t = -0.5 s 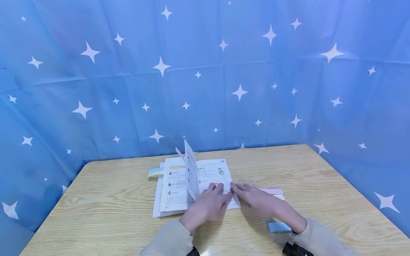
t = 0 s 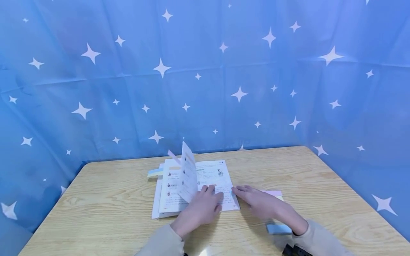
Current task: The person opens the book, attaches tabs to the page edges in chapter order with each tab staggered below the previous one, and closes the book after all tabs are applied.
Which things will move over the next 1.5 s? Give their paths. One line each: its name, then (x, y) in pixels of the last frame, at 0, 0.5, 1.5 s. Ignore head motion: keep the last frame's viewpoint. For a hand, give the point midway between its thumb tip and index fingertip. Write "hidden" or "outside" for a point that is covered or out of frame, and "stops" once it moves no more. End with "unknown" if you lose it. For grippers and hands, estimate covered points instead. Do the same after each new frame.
open textbook with colored tabs: (195, 187) (194, 186) (187, 183)
left hand: (227, 201) (186, 192) (170, 180)
right hand: (244, 197) (230, 195) (194, 202)

